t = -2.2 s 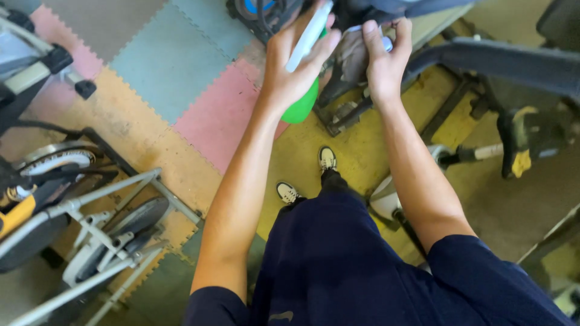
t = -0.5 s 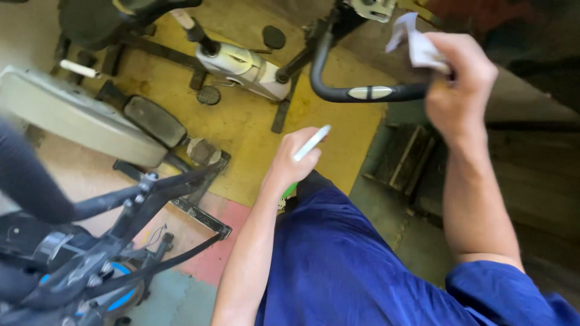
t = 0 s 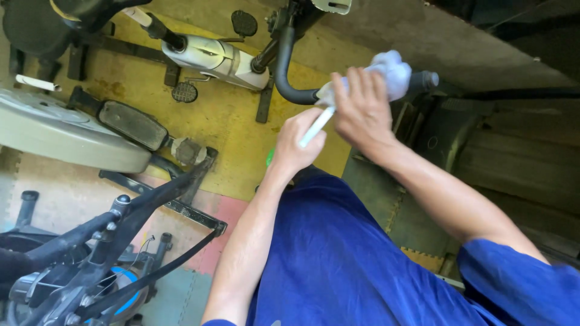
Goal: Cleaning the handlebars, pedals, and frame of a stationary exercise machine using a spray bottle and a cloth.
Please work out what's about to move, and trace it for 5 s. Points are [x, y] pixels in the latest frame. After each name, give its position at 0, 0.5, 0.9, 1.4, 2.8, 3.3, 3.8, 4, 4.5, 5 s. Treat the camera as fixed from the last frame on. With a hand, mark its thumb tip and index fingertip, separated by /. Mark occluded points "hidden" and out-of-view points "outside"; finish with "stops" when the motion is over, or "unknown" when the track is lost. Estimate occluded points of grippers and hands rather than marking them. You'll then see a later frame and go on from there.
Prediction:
green spray bottle with white nozzle: [306, 136] [270, 138] [341, 124] [313, 137] [290, 147] [268, 117] [267, 93] [259, 67] [220, 27] [225, 24]
white cleaning cloth: [381, 78] [309, 79] [438, 60] [400, 80] [380, 78] [304, 84] [328, 73] [304, 70] [272, 35] [277, 7]
left hand: [319, 129]/[324, 114] [278, 131]/[280, 116] [360, 119]/[369, 110] [322, 133]/[329, 109] [299, 141]/[304, 119] [271, 113]/[270, 90] [271, 90]/[275, 71] [265, 64]/[271, 48] [232, 26]/[243, 20] [235, 25]/[247, 15]
right hand: [339, 99]/[338, 71] [301, 105]/[286, 82] [496, 84]/[471, 70] [369, 108]/[356, 92] [356, 94]/[361, 69] [277, 97]/[290, 84] [308, 85]/[325, 77] [279, 79]/[292, 75] [259, 49]/[266, 28] [272, 10]/[274, 1]

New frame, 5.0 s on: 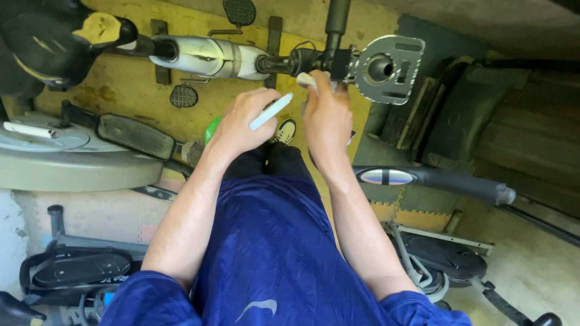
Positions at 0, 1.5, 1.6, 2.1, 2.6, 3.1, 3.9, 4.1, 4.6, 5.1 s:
green spray bottle with white nozzle: [258, 116] [249, 36] [244, 34] [243, 75] [239, 81] [239, 83] [238, 73] [234, 70] [226, 76] [224, 74]
white cleaning cloth: [315, 83] [356, 75] [312, 80] [297, 109] [296, 98] [295, 88] [287, 90] [275, 77] [283, 84] [270, 76]
left hand: [270, 116]/[281, 100] [262, 46]/[283, 42] [256, 44]/[279, 38] [252, 85]/[274, 75] [241, 86]/[264, 83] [241, 86]/[261, 86] [240, 75]/[256, 74] [237, 71]/[252, 70] [229, 77]/[244, 72] [228, 75]/[242, 70]
right hand: [310, 89]/[311, 75] [333, 97]/[346, 65] [302, 105]/[313, 77] [310, 114]/[320, 112] [302, 91]/[308, 83] [304, 93]/[309, 87] [299, 90]/[304, 82] [284, 81]/[284, 76] [295, 94]/[295, 90] [288, 87]/[284, 78]

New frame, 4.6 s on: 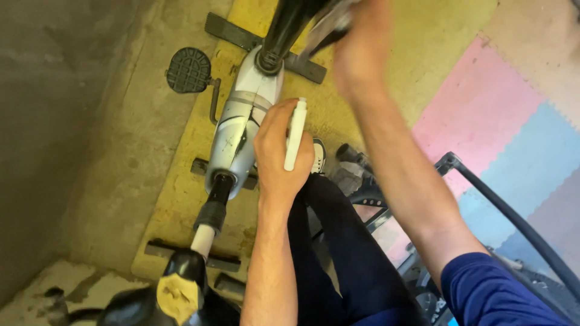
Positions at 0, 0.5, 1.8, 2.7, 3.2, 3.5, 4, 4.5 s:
green spray bottle with white nozzle: [295, 137] [287, 136] [286, 130] [295, 132] [298, 116] [293, 121] stops
white cleaning cloth: [330, 25] [297, 51] [283, 75] [289, 77] [289, 86] [284, 81] [284, 93] [288, 85]
left hand: [298, 131]/[296, 100] [290, 129]/[289, 101] [291, 129]/[293, 108] [300, 130]/[302, 114] [301, 106]/[302, 98] [297, 111]/[297, 105] [294, 112]/[294, 96] [297, 114]/[299, 101]
right hand: [362, 3]/outside [326, 22]/[307, 27] [291, 63]/[288, 52] [291, 81]/[288, 77] [292, 90]/[290, 83] [290, 76]/[284, 77] [288, 92]/[290, 76] [290, 88]/[283, 86]

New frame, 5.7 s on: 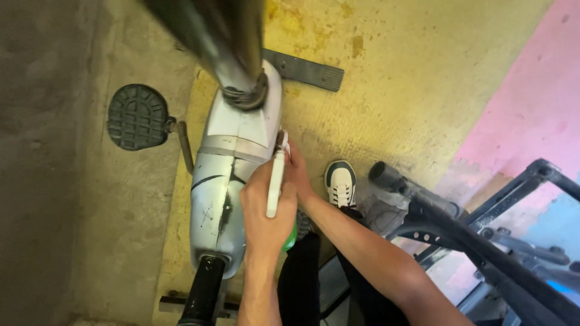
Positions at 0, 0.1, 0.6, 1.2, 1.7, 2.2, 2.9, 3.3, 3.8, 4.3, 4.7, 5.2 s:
green spray bottle with white nozzle: [278, 197] [277, 195] [282, 188] [280, 186] [265, 217] [252, 244] [248, 256] [252, 257] [272, 241] [266, 244] [249, 271] [231, 291]
white cleaning cloth: [283, 142] [282, 131] [279, 136] [283, 111] [276, 162] [273, 169] [275, 165] [277, 159] [270, 188] [269, 154] [278, 156] [258, 223]
left hand: [283, 183]/[284, 157] [281, 181]/[281, 158] [285, 171]/[286, 155] [285, 173]/[284, 149] [269, 207]/[268, 183] [259, 240]/[255, 214] [251, 254]/[248, 230] [256, 254]/[254, 230] [276, 239]/[274, 215] [272, 242]/[269, 218] [253, 262]/[250, 237] [235, 286]/[230, 262]
right hand: [278, 152]/[276, 138] [281, 142]/[279, 127] [272, 145]/[270, 136] [282, 113]/[283, 102] [279, 156]/[274, 159] [273, 179]/[269, 169] [276, 174]/[277, 162] [277, 163]/[276, 150] [266, 167]/[260, 163] [270, 157]/[265, 146] [281, 160]/[283, 144] [253, 232]/[253, 219]

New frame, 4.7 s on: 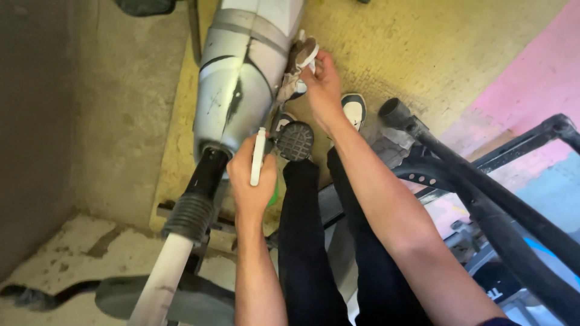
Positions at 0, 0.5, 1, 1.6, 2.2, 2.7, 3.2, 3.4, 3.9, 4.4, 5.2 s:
green spray bottle with white nozzle: [260, 165] [241, 181] [244, 183] [270, 176] [276, 167] [273, 158] [281, 139] [286, 128] [302, 123] [303, 114] [311, 111]
white cleaning cloth: [299, 65] [266, 138] [273, 123] [297, 123] [293, 118] [313, 76] [359, 37] [361, 43] [367, 43] [356, 66] [349, 35]
black bike pedal: [295, 141] [295, 141] [295, 141] [286, 136] [283, 131] [300, 84] [330, 58] [332, 64] [331, 80] [330, 80] [332, 76]
left hand: [265, 157]/[264, 134] [245, 177]/[241, 155] [248, 180]/[245, 160] [276, 168]/[273, 151] [279, 160]/[274, 141] [282, 157]/[277, 134] [292, 135]/[289, 109] [295, 122]/[292, 95] [314, 124]/[301, 69] [324, 101]/[312, 73] [326, 95]/[314, 68]
right hand: [302, 69]/[306, 52] [260, 146]/[261, 133] [270, 124]/[266, 116] [292, 135]/[301, 112] [290, 134]/[292, 107] [308, 87]/[309, 72] [344, 39]/[350, 31] [345, 49]/[354, 37] [355, 57]/[358, 29] [354, 96]/[350, 76] [342, 51]/[344, 41]

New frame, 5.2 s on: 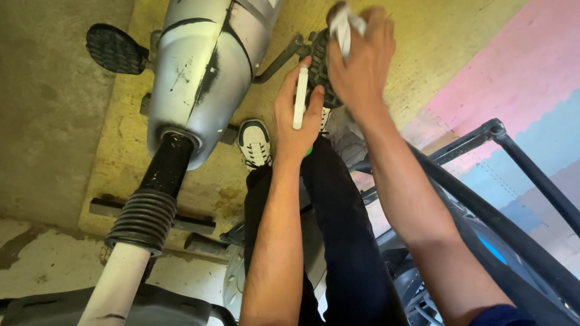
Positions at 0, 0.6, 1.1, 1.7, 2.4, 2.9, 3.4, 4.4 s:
white cleaning cloth: [344, 27] [334, 30] [332, 30] [320, 44] [336, 60] [339, 77] [332, 78] [332, 71]
black bike pedal: [326, 69] [325, 69] [325, 66] [325, 70] [334, 60] [335, 59] [337, 58] [333, 66]
left hand: [318, 89]/[308, 58] [319, 90]/[307, 60] [320, 89]/[308, 58] [312, 92]/[307, 62] [317, 89]/[307, 59] [315, 89]/[307, 58] [312, 90]/[303, 60] [319, 104]/[306, 65]
right hand: [335, 43]/[338, 32] [329, 46]/[333, 26] [327, 43]/[331, 25] [324, 69]/[322, 43] [335, 78]/[337, 64] [333, 94]/[337, 77] [327, 93]/[330, 70] [337, 89]/[331, 68]

